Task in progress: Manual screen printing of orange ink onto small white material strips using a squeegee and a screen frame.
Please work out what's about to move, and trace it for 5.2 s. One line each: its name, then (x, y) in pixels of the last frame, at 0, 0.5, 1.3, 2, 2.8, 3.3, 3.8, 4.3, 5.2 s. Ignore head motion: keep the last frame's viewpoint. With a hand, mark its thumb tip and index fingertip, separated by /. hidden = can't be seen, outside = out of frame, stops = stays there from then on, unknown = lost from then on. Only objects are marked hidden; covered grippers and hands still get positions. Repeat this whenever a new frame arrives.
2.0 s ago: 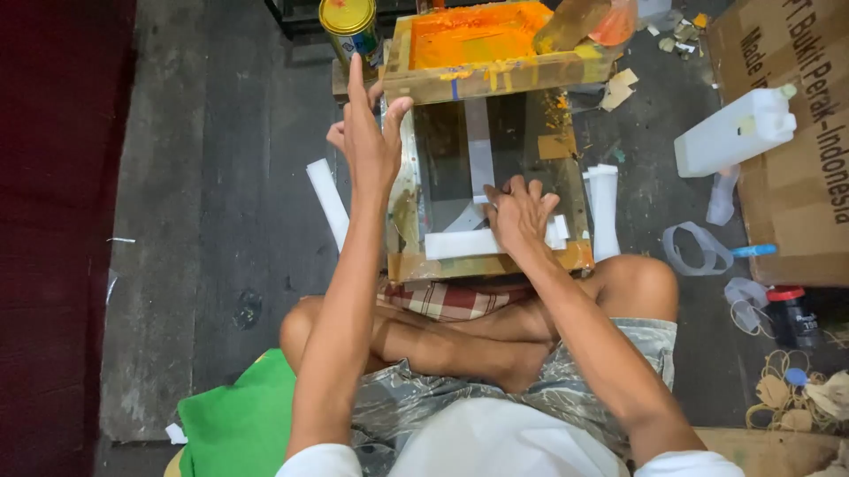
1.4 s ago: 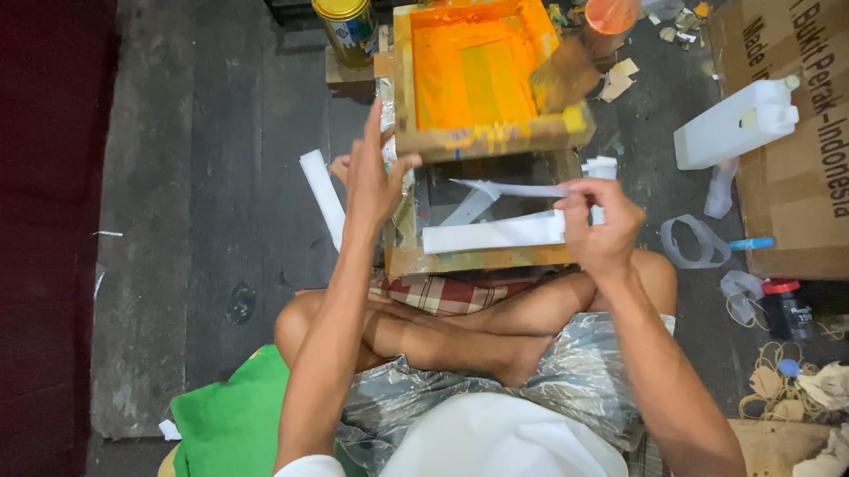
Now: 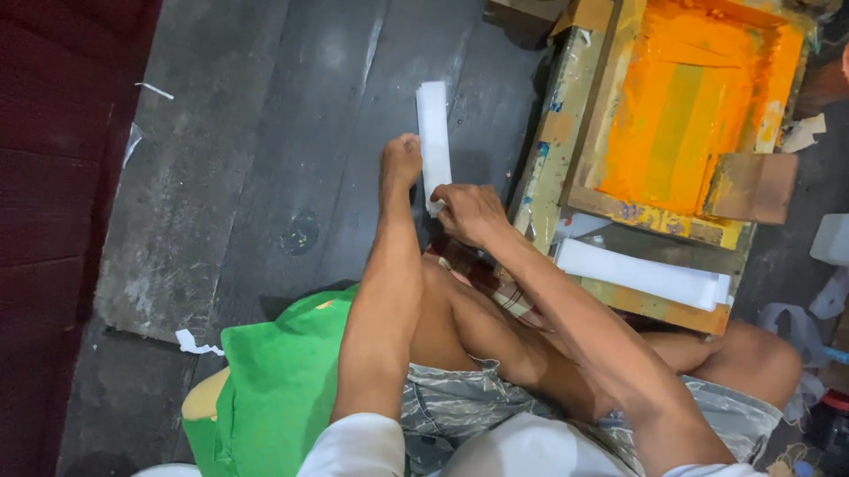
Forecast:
translucent white strip: hidden hidden hidden hidden (727, 363) (730, 379) (694, 377) (674, 366) (643, 350)
stack of white strips: (642, 276) (642, 276) (642, 276) (624, 287) stops
left hand: (411, 142)/(414, 136) (438, 135)/(425, 134) (528, 167)/(531, 155) (598, 290)/(587, 263) (656, 358)/(657, 353) (626, 361)/(632, 355) (628, 364)/(630, 338) (647, 350)/(658, 340) (654, 353)/(650, 319)
right hand: (447, 212)/(439, 205) (449, 162)/(452, 132) (666, 292)/(676, 261) (721, 317)/(750, 307) (804, 373)/(835, 367) (724, 371)/(658, 326) (772, 386)/(731, 356) (724, 377)/(708, 359) (713, 368)/(696, 372)

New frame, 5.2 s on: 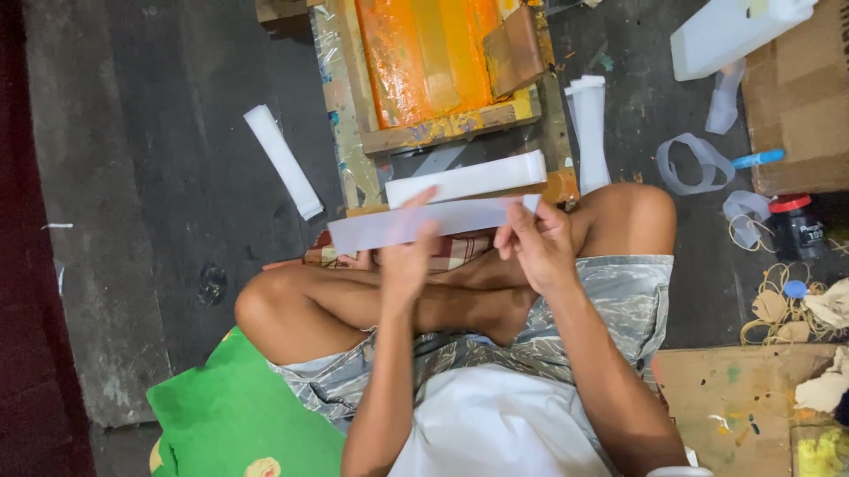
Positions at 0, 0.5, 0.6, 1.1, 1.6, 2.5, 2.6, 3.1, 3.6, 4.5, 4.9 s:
wooden screen frame with orange ink: (435, 53) (435, 53) (435, 53) (425, 28) (429, 0) outside outside outside outside (433, 40) (433, 40)
translucent white strip: (435, 221) (494, 172) (498, 150) (469, 166) (448, 133) (429, 76) (430, 76) (432, 76) (438, 110) hidden hidden
left hand: (437, 219)/(434, 192) (399, 182)/(412, 175) (400, 166)/(395, 145) (382, 150)/(348, 122) (362, 109)/(332, 90) (319, 7)/outside (320, 8)/outside (325, 11)/outside (352, 79)/(321, 64) (407, 178)/(376, 151) (436, 194)/(416, 165)
right hand: (512, 204)/(505, 217) (581, 163)/(572, 152) (581, 158)/(571, 147) (504, 188)/(496, 181) (466, 160)/(443, 148) (455, 160)/(445, 142) (456, 160)/(445, 141) (455, 164)/(444, 142) (488, 181)/(470, 161) (515, 167)/(523, 133) (523, 168)/(532, 133)

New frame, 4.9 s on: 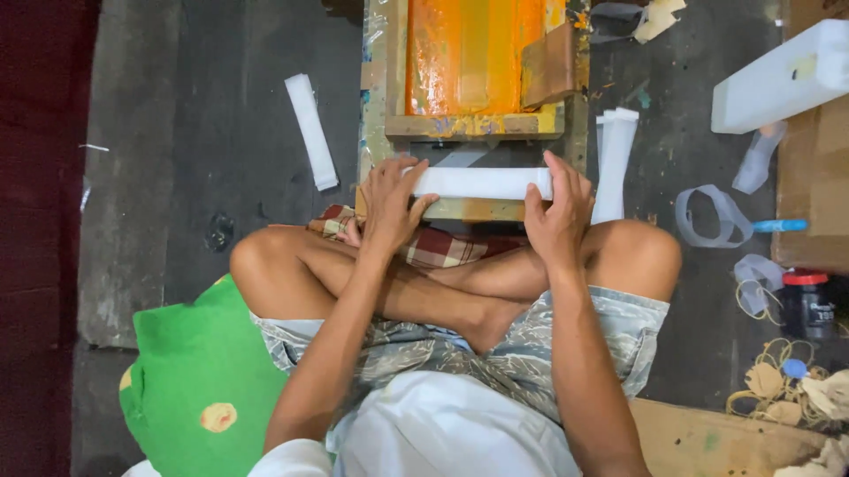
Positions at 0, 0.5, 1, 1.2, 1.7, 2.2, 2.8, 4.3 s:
wooden squeegee: (548, 66) (548, 66) (548, 66) (548, 66) (548, 66) (548, 66) (548, 66) (490, 43)
stack of white strips: (483, 183) (490, 196) (482, 202) (478, 195) (473, 181) (474, 184) (473, 190) (462, 198)
left hand: (440, 196)/(426, 164) (428, 208)/(423, 183) (426, 214)/(424, 174) (428, 204)/(422, 194) (423, 189)/(425, 183) (439, 192)/(423, 175) (418, 195)/(408, 163) (398, 46)/(405, 37)
right hand: (529, 186)/(544, 154) (526, 203)/(542, 158) (524, 215)/(524, 205) (533, 202)/(525, 184) (530, 194)/(534, 163) (529, 204)/(539, 160) (532, 193)/(556, 154) (491, 49)/(492, 33)

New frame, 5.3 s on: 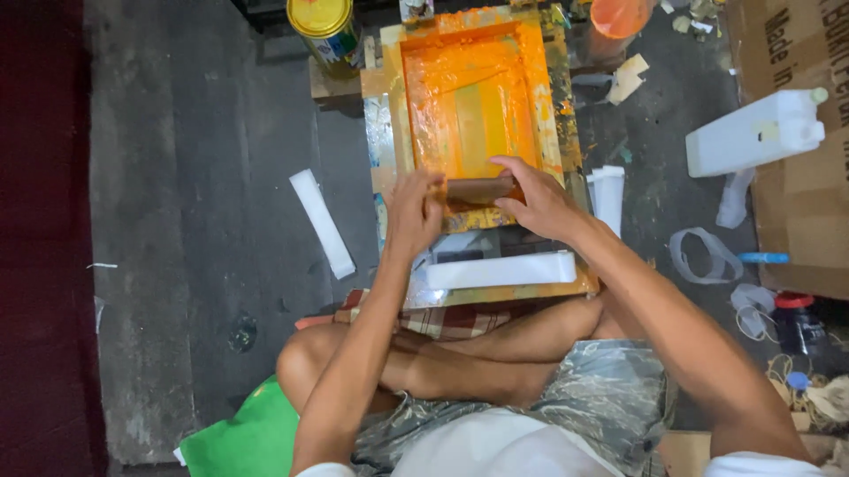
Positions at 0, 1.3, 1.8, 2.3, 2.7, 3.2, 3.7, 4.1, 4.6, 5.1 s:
wooden squeegee: (478, 191) (477, 204) (470, 147) (463, 119) (479, 194) (487, 188) (472, 106) (478, 145) (488, 205) (472, 149)
left hand: (434, 201)/(445, 179) (450, 209)/(450, 185) (449, 168)/(434, 133) (435, 124)/(443, 111) (447, 198)/(456, 181) (464, 204)/(452, 171) (452, 127)/(441, 99) (445, 148)/(455, 136) (451, 209)/(457, 187) (450, 169)/(436, 133)
right hand: (502, 202)/(491, 160) (505, 201)/(496, 191) (493, 163)/(501, 117) (482, 119)/(476, 107) (508, 193)/(499, 183) (501, 200)/(510, 158) (490, 126)/(499, 79) (496, 142)/(491, 137) (502, 209)/(504, 188) (487, 161)/(503, 114)

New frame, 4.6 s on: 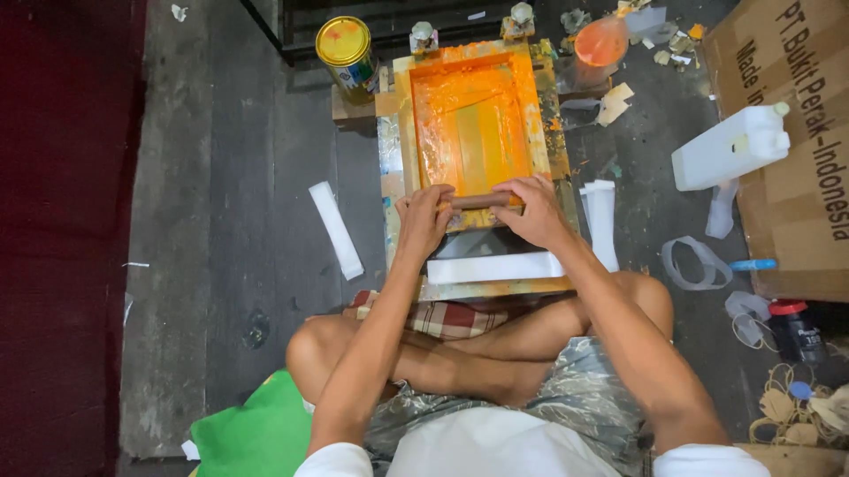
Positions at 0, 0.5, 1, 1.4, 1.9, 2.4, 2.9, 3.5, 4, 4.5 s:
wooden squeegee: (479, 203) (466, 159) (461, 128) (470, 176) (472, 183) (463, 123) (467, 154) (477, 196) (467, 137) (464, 136)
left hand: (448, 211)/(453, 190) (448, 178)/(436, 146) (436, 137)/(437, 121) (441, 184)/(446, 166) (450, 200)/(443, 174) (442, 141)/(432, 113) (440, 156)/(449, 144) (452, 212)/(449, 186) (447, 156)/(435, 126) (439, 138)/(442, 128)
right hand: (493, 210)/(494, 191) (479, 169)/(493, 129) (480, 134)/(483, 119) (496, 186)/(492, 167) (489, 194)/(496, 157) (479, 137)/(490, 100) (488, 153)/(483, 145) (494, 205)/(497, 171) (485, 151)/(492, 110) (484, 138)/(479, 127)

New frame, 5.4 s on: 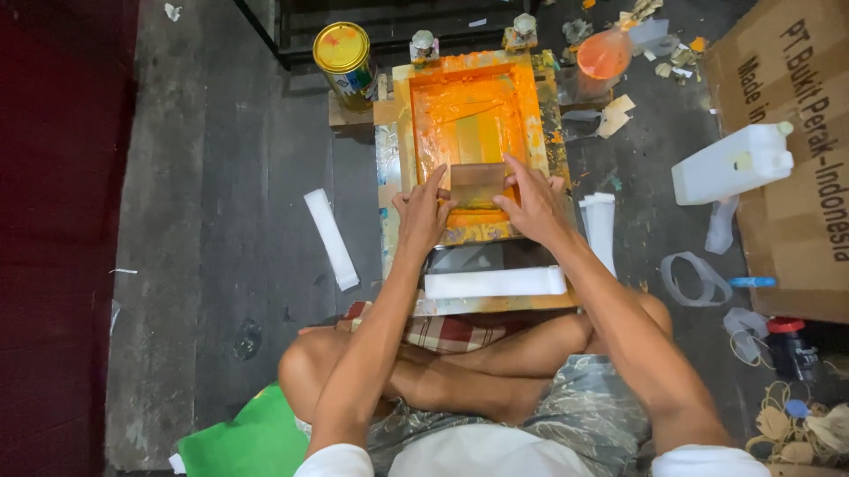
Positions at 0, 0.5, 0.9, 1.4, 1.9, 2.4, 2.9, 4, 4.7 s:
wooden squeegee: (478, 183) (466, 122) (466, 153) (476, 213) (469, 155) (466, 142) (473, 208) (463, 131) (474, 219)
left hand: (453, 200)/(444, 167) (441, 139)/(433, 112) (439, 157)/(447, 143) (448, 225)/(451, 202) (447, 174)/(435, 142) (439, 145)/(447, 134) (444, 215)/(447, 195) (437, 134)/(445, 120) (449, 229)/(449, 208)
right hand: (496, 197)/(504, 155) (481, 138)/(493, 95) (494, 155)/(485, 144) (502, 220)/(500, 201) (492, 167)/(496, 128) (483, 138)/(478, 131) (494, 202)/(486, 197) (480, 126)/(474, 121) (498, 226)/(492, 206)

